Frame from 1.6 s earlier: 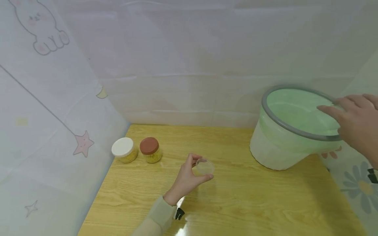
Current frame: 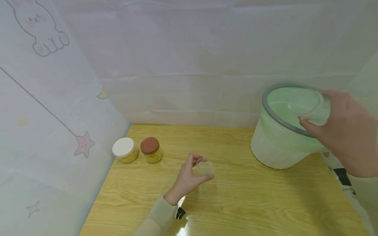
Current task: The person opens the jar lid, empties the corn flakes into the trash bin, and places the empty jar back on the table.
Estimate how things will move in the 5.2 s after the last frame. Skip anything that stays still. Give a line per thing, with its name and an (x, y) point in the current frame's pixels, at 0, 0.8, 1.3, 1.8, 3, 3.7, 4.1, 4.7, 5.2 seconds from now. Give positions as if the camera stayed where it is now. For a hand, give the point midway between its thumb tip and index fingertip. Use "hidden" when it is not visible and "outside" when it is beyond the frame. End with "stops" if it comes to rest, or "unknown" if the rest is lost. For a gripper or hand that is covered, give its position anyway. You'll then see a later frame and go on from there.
clear plastic jar: (310, 107) (304, 114) (295, 117) (283, 127) (263, 142) (255, 146) (247, 147) (242, 150) (242, 152)
clear plastic lid: (206, 168) (205, 168) (205, 168) (205, 168) (205, 167) (207, 163) (213, 161) (216, 157) (221, 158)
left hand: (212, 167) (212, 167) (212, 167) (212, 167) (212, 166) (215, 161) (220, 159) (222, 157) (227, 157)
right hand: (321, 101) (308, 112) (295, 117) (285, 125) (262, 142) (255, 147) (249, 146) (245, 148) (245, 150)

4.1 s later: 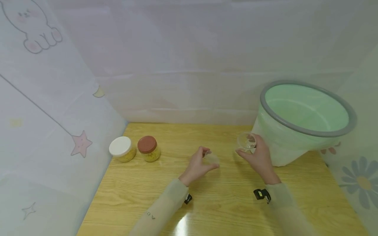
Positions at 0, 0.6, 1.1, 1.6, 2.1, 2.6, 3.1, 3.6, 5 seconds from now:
clear plastic lid: (211, 160) (214, 155) (219, 156) stops
left hand: (218, 158) (220, 155) (225, 155) (225, 155) (224, 156) (225, 157) (225, 153) (224, 151) (208, 149)
right hand: (247, 144) (243, 146) (243, 148) (244, 150) (244, 152) (244, 152) (244, 150) (248, 148) (244, 145)

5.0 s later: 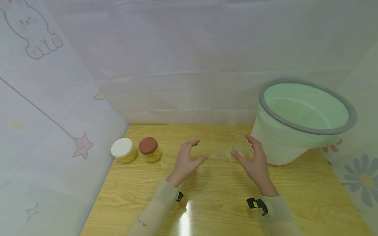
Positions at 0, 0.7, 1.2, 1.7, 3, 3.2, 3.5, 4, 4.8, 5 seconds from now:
glass jar of corn flakes: (152, 155) (152, 155) (152, 155) (153, 155) (160, 156) (164, 155) (171, 154) (182, 156) (202, 166) (207, 169)
red-brown jar lid: (148, 146) (148, 146) (148, 146) (148, 145) (154, 145) (159, 144) (167, 145) (178, 146) (201, 158) (207, 161)
left hand: (208, 149) (189, 158) (158, 153) (152, 145) (161, 145) (166, 144) (175, 144) (188, 146) (212, 159) (218, 164)
right hand: (243, 145) (231, 151) (227, 154) (225, 156) (224, 159) (224, 159) (223, 160) (221, 161) (210, 173) (210, 174)

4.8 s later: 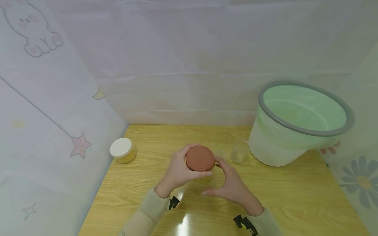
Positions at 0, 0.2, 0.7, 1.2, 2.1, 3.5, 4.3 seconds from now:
glass jar of corn flakes: (201, 167) (206, 170) (213, 177) (213, 183) (212, 173) (220, 173) (213, 174)
red-brown jar lid: (200, 159) (206, 162) (211, 171) (210, 176) (211, 166) (217, 163) (211, 166)
left hand: (211, 161) (217, 166) (222, 176) (221, 182) (223, 168) (215, 165) (221, 169)
right hand: (209, 174) (209, 175) (210, 178) (208, 185) (210, 174) (216, 169) (212, 174)

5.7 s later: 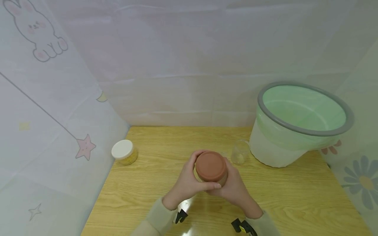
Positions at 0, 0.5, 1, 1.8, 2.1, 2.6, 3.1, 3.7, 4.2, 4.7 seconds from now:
glass jar of corn flakes: (213, 174) (219, 173) (214, 174) (220, 173) (221, 173) (212, 175) (220, 174) (214, 177) stops
red-brown jar lid: (210, 166) (217, 161) (211, 165) (218, 162) (218, 161) (209, 168) (216, 164) (208, 169) (203, 164) (198, 159)
left hand: (219, 169) (214, 168) (214, 165) (216, 169) (214, 165) (219, 169) (215, 169) (219, 169) (216, 165) (207, 158)

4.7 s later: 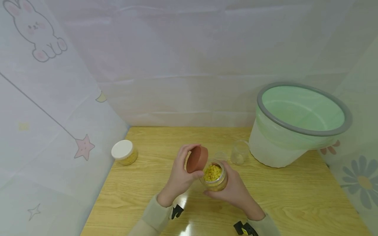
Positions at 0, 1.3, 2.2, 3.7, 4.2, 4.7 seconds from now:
glass jar of corn flakes: (215, 177) (239, 162) (284, 148) hidden hidden (350, 120)
red-brown jar lid: (197, 159) (189, 158) stops
left hand: (207, 158) (196, 159) stops
right hand: (212, 178) (237, 163) (283, 148) unknown

